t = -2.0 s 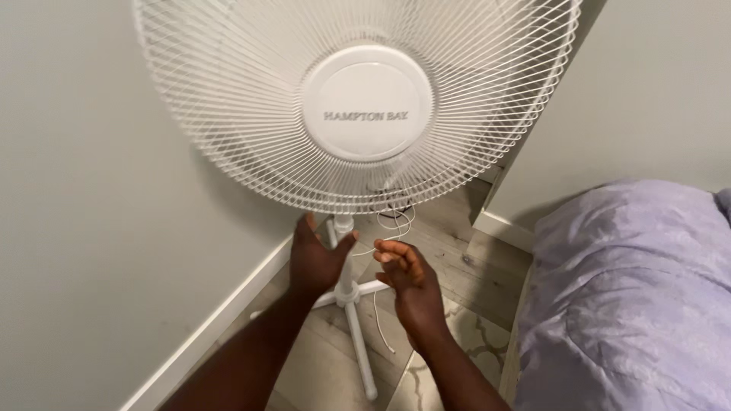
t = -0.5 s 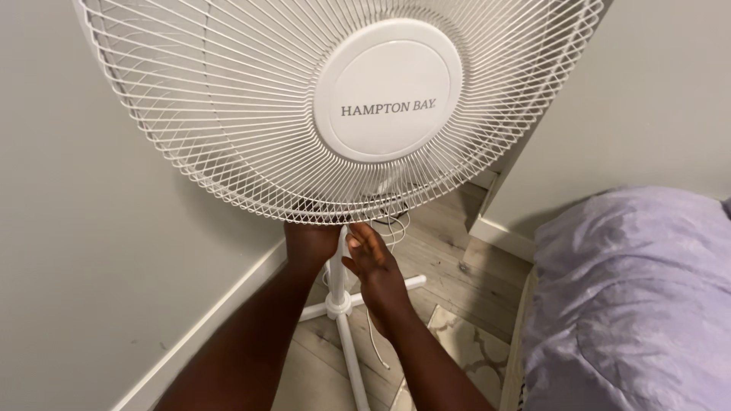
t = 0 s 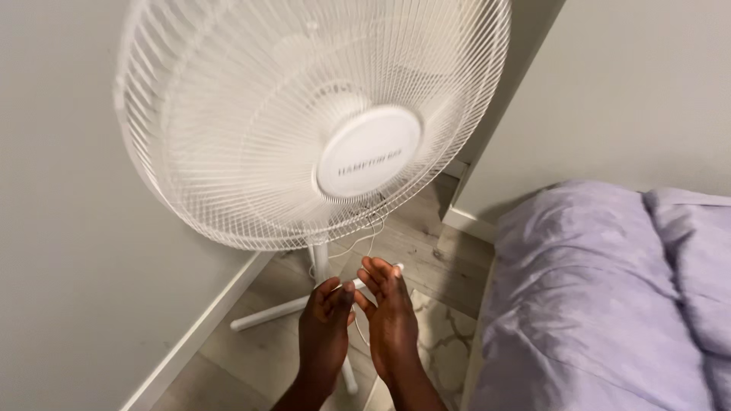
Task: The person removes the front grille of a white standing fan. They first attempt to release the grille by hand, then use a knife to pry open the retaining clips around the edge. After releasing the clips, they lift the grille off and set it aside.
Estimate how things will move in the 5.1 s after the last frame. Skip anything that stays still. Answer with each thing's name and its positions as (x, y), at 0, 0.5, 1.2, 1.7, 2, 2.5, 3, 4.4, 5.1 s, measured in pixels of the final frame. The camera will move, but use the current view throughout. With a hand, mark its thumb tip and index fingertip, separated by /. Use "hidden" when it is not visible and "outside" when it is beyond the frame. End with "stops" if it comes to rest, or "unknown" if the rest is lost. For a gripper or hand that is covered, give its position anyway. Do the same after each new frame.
left hand: (345, 289)/(340, 284) (265, 306)/(313, 290) unknown
right hand: (400, 273)/(374, 261) (509, 251)/(426, 233) unknown

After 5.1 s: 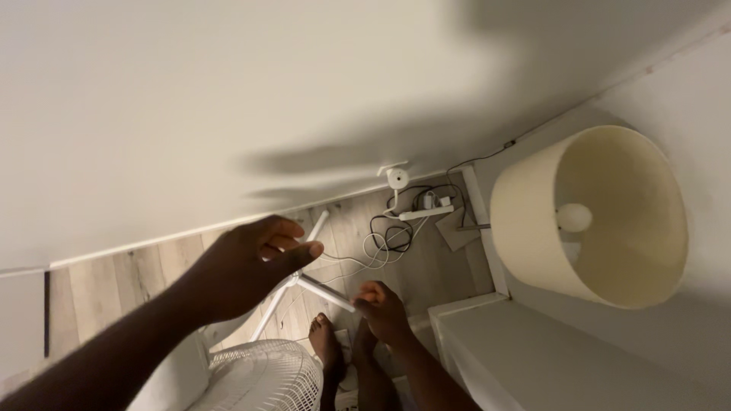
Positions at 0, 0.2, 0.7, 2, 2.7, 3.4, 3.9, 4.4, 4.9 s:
white standing fan: (234, 371) (234, 371) (234, 371) (234, 371) (234, 371) (234, 371) (234, 371) (234, 371) (203, 367)
left hand: (321, 246)/(300, 243) (327, 243)/(301, 232) (268, 264)/(247, 255) (67, 268)/(102, 256) outside outside outside outside/(147, 403) outside/(142, 397)
right hand: (356, 302)/(361, 287) (341, 291)/(343, 277) (359, 297)/(356, 282) (280, 247)/(273, 226) outside outside outside/(306, 400) (297, 393)/(298, 357) (308, 367)/(314, 312)

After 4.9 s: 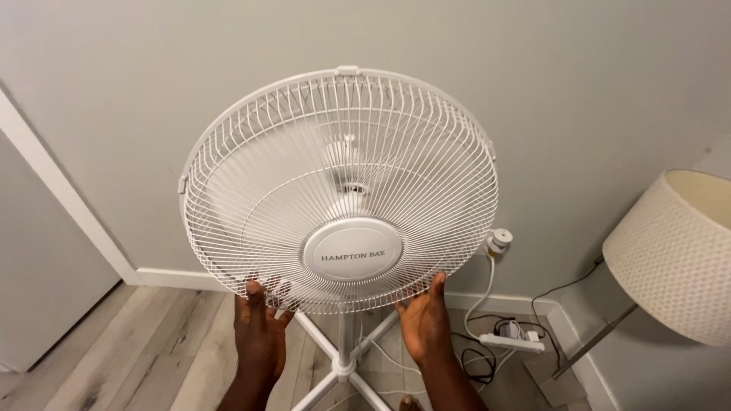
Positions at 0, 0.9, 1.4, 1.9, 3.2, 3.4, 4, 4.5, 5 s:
white standing fan: (345, 223) (346, 217) (345, 218) (344, 218) (345, 215) (348, 213) (348, 211) (385, 203) (390, 198)
left hand: (249, 286)/(254, 268) (251, 279)/(263, 293) (252, 279)/(256, 279) (276, 291)/(284, 289) (346, 324)/(317, 299) (354, 331)/(328, 308) (320, 331)/(298, 318) (296, 319)/(269, 302) (286, 327)/(260, 297)
right hand: (444, 278)/(436, 270) (444, 274)/(437, 262) (437, 276)/(431, 272) (416, 284)/(413, 284) (417, 297)/(403, 289) (419, 300)/(402, 291) (414, 298)/(400, 290) (425, 291)/(404, 288) (411, 275)/(396, 273)

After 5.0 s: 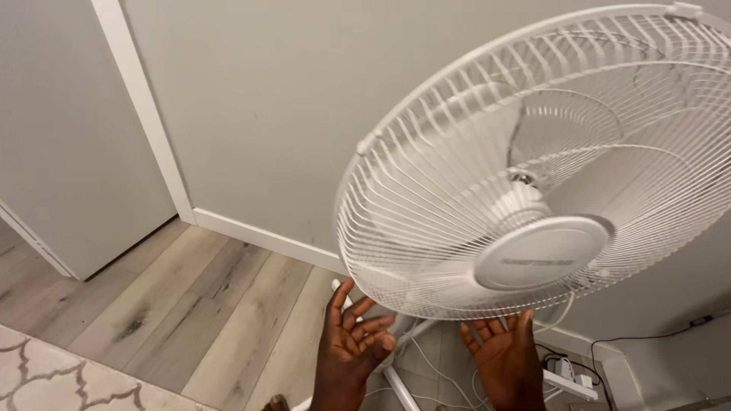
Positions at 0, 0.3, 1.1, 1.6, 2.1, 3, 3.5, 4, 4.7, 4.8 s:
white standing fan: (528, 211) (542, 207) (534, 194) (552, 210) (507, 234) (565, 254) (550, 247) (558, 248) (552, 253) (551, 252)
left hand: (391, 334)/(349, 285) (414, 356)/(389, 306) (405, 318)/(380, 285) (412, 314)/(384, 291) (372, 313)/(360, 302) (356, 142)/(348, 130) (347, 143)/(341, 167) (368, 128)/(331, 183) (357, 128)/(341, 169) (358, 127)/(338, 167)
right hand: (533, 308)/(498, 295) (535, 293)/(497, 282) (434, 297)/(436, 286) (437, 297)/(443, 282) (500, 331)/(508, 314) (722, 3)/(715, 6) outside/(678, 23) (624, 95)/(641, 15) (613, 121)/(630, 22) (611, 121)/(627, 24)

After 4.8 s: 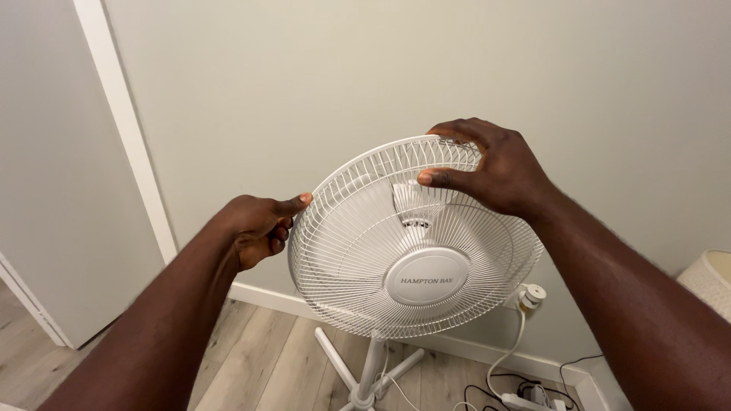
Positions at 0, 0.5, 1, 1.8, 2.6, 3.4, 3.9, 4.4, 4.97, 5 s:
white standing fan: (417, 255) (418, 254) (416, 255) (417, 257) (403, 251) (432, 258) stops
left hand: (308, 194)/(299, 217) (308, 191)/(299, 231) (306, 190)/(289, 210) (305, 187)/(285, 214) (290, 181)/(284, 210) (451, 140)/(439, 127) (456, 135)/(438, 148) (454, 140)/(450, 145) (455, 143)/(444, 147) (452, 143)/(442, 146)
right hand: (420, 186)/(436, 137) (419, 186)/(433, 138) (417, 184)/(434, 138) (416, 185)/(435, 133) (554, 286)/(553, 287) (558, 206)/(543, 212) (538, 163)/(531, 166) (477, 153)/(473, 147) (514, 162)/(510, 153) (520, 164)/(517, 155)

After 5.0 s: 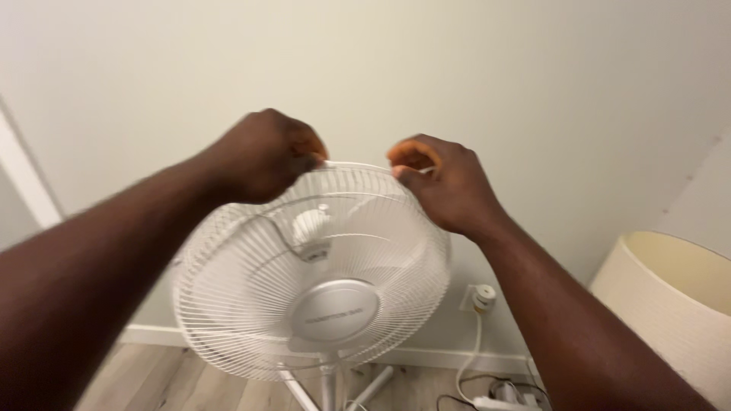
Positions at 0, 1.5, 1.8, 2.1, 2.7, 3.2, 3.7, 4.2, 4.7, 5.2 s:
white standing fan: (321, 287) (309, 285) (309, 286) (309, 287) (310, 283) (309, 282) (309, 280) (306, 280) (310, 278) (312, 279)
left hand: (317, 161)/(313, 165) (398, 237)/(365, 161) (399, 229)/(363, 165) (399, 227)/(359, 165) (401, 227)/(361, 166) (400, 226)/(358, 166) (403, 226)/(362, 165) (401, 222)/(360, 159) (402, 225)/(362, 157) (402, 229)/(363, 160)
right hand: (395, 173)/(394, 162) (432, 178)/(431, 211) (424, 177)/(442, 217) (449, 181)/(443, 196) (440, 207)/(442, 225) (446, 207)/(442, 221) (437, 301)/(427, 297) (433, 299)/(423, 297) (441, 292)/(424, 294) (440, 294)/(421, 293)

